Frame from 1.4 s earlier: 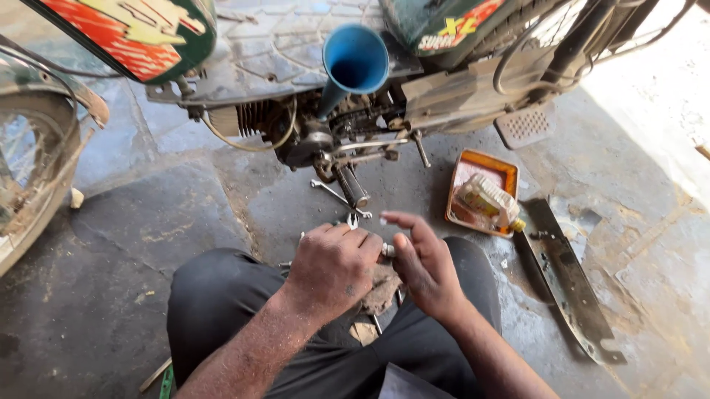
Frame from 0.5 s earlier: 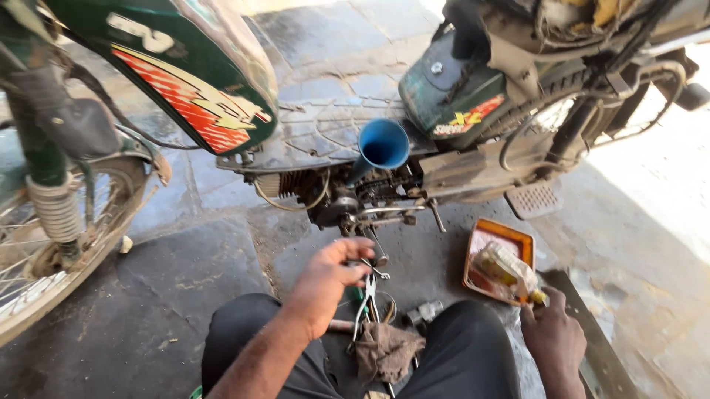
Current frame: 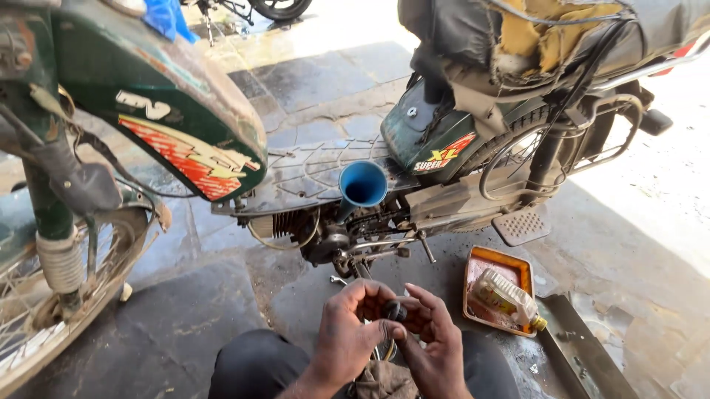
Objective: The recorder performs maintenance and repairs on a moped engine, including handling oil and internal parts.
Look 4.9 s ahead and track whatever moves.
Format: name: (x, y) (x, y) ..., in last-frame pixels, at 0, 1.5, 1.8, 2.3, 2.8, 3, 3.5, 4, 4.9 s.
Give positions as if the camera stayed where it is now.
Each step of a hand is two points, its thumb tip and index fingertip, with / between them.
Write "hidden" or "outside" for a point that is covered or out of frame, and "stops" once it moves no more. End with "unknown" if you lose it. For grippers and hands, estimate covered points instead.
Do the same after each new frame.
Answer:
black oil filler cap: (394, 311) (398, 298) (394, 297) (401, 296) (403, 298) (400, 301) (389, 299) (387, 295) (318, 244)
left hand: (407, 327)/(391, 303) (387, 307)/(387, 295) (382, 302)/(383, 286) (394, 305)/(397, 285) (395, 311)/(401, 289) (391, 311)/(396, 291) (378, 300)/(380, 288) (378, 295)/(376, 288) (309, 246)/(310, 248)
right hand: (393, 325)/(411, 285) (404, 313)/(401, 285) (400, 312)/(398, 286) (404, 310)/(401, 281) (407, 314)/(401, 286) (404, 317)/(399, 287) (398, 317)/(392, 288) (392, 308)/(390, 283) (337, 186)/(352, 129)

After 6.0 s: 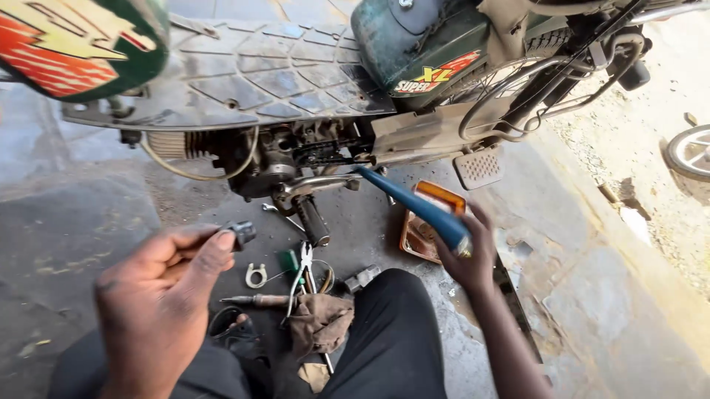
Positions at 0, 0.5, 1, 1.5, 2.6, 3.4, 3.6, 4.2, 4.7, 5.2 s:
blue plastic funnel: (427, 213) (434, 244) (447, 258) stops
black oil filler cap: (238, 234) (274, 172) hidden hidden (257, 57) (264, 68) (270, 85) (292, 112) hidden hidden
brown cloth rag: (319, 324) (319, 324) (319, 324) (323, 342) (299, 218) (291, 218) (294, 228) (296, 227) (301, 220) (285, 283)
left hand: (225, 240)/(224, 230) (271, 173)/(266, 166) (275, 165)/(264, 160) (309, 96)/(302, 112) (254, 68)/(234, 60) (258, 77)/(245, 70) (265, 89)/(255, 77) (295, 114)/(284, 104) (282, 163)/(276, 156) (276, 155)/(271, 154)
right hand: (439, 236)/(465, 212) (426, 263)/(464, 243) (350, 268)/(354, 262) (322, 339)/(320, 338) (301, 183)/(305, 172) (294, 178)/(299, 159) (300, 197)/(294, 190) (307, 180)/(313, 169) (312, 181)/(300, 162) (314, 284)/(311, 281)

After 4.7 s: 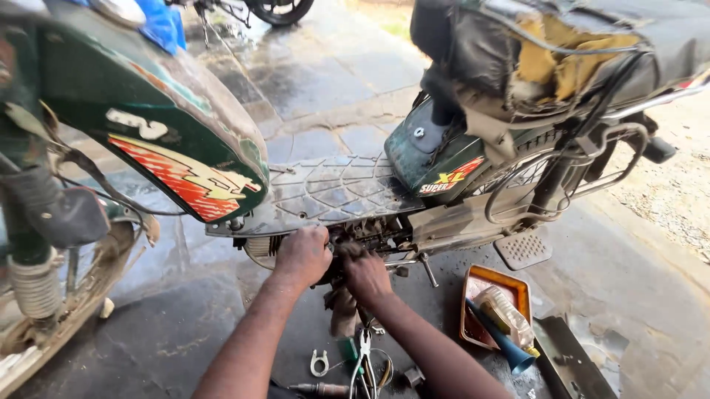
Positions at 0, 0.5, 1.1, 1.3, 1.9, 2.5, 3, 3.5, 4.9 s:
brown cloth rag: (345, 297) (335, 361) outside (354, 396) (352, 375) stops
left hand: (326, 249)/(322, 245) (322, 244)/(319, 243) (327, 238)/(323, 236) (326, 238)/(323, 235) (324, 241)/(325, 234) (311, 239)/(314, 230) (331, 233)/(319, 230) (322, 240)/(326, 229) (318, 233)/(323, 233)
right hand: (351, 262)/(342, 248) (359, 359)/(357, 356) (348, 382)/(351, 378) (350, 373)/(353, 370) (351, 302)/(358, 303) (336, 246)/(339, 252) (346, 265)/(355, 268) (346, 283)/(354, 281) (348, 283)/(351, 281)

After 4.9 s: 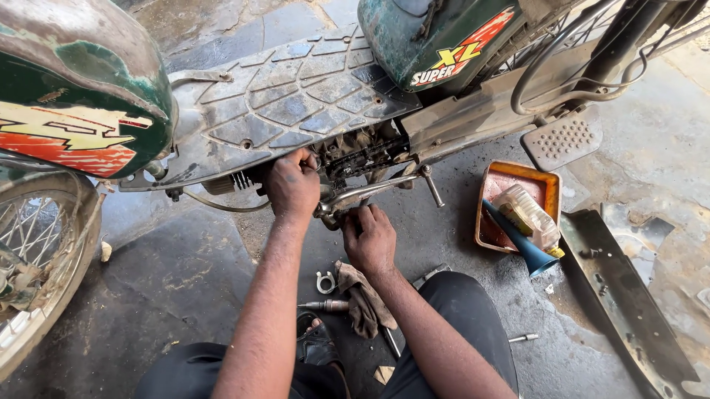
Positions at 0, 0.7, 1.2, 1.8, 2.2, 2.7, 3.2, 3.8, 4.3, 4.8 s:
left hand: (308, 164)/(313, 164) (323, 169)/(306, 160) (312, 167)/(316, 157) (317, 170)/(304, 156) (298, 177)/(308, 160) (334, 157)/(319, 168) (334, 137)/(328, 130) (339, 168)/(319, 170) (333, 168)/(322, 170) (313, 178)/(319, 163)
right hand: (349, 221)/(353, 217) (349, 221)/(353, 218) (348, 218)/(353, 215) (349, 223)/(353, 219) (349, 223)/(353, 220) (359, 226)/(363, 220) (369, 223)/(373, 220) stops

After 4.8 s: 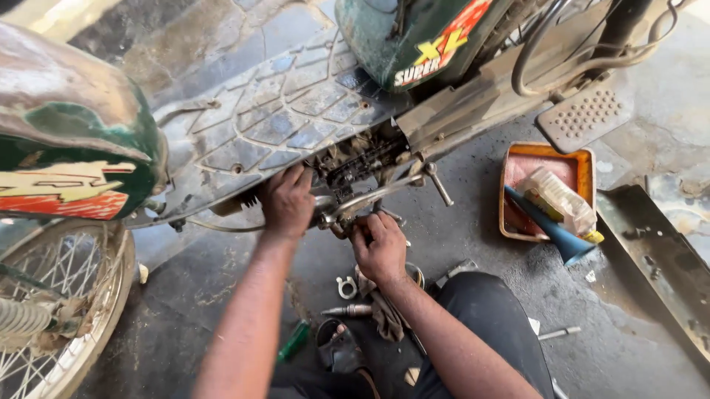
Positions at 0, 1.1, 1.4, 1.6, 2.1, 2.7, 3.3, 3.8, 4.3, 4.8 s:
left hand: (305, 185)/(309, 169) (311, 180)/(303, 176) (315, 168)/(308, 161) (319, 183)/(309, 170) (309, 185)/(309, 175) (305, 174)/(300, 162) (320, 181)/(311, 163) (322, 178)/(321, 166) (305, 168)/(302, 152) (309, 166)/(308, 154)
right hand: (357, 230)/(363, 226) (319, 204)/(328, 177) (319, 210)/(324, 179) (322, 214)/(331, 173) (324, 213)/(326, 170) (327, 209)/(334, 175) (318, 227)/(326, 179) (322, 213)/(319, 192) (334, 202)/(339, 168) (314, 232)/(331, 181)

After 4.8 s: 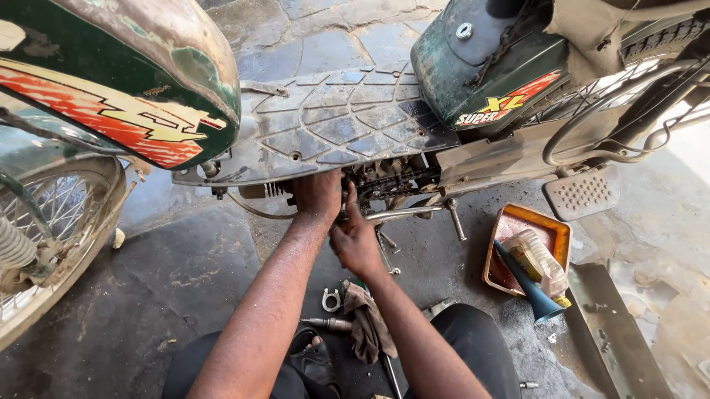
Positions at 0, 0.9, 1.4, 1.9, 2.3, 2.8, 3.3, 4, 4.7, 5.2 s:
left hand: (336, 167)/(336, 156) (339, 167)/(337, 152) (334, 169)/(331, 155) (342, 180)/(341, 162) (350, 191)/(344, 171) (332, 184)/(336, 168) (329, 168)/(329, 166) (341, 200)/(331, 186) (326, 184)/(324, 175) (320, 170)/(318, 170)
right hand: (332, 227)/(357, 184) (350, 207)/(359, 169) (334, 228)/(360, 184) (337, 226)/(356, 184) (351, 209)/(355, 184) (349, 209)/(359, 175) (334, 216)/(357, 177) (344, 226)/(350, 189) (343, 209)/(348, 177) (342, 210)/(348, 174)

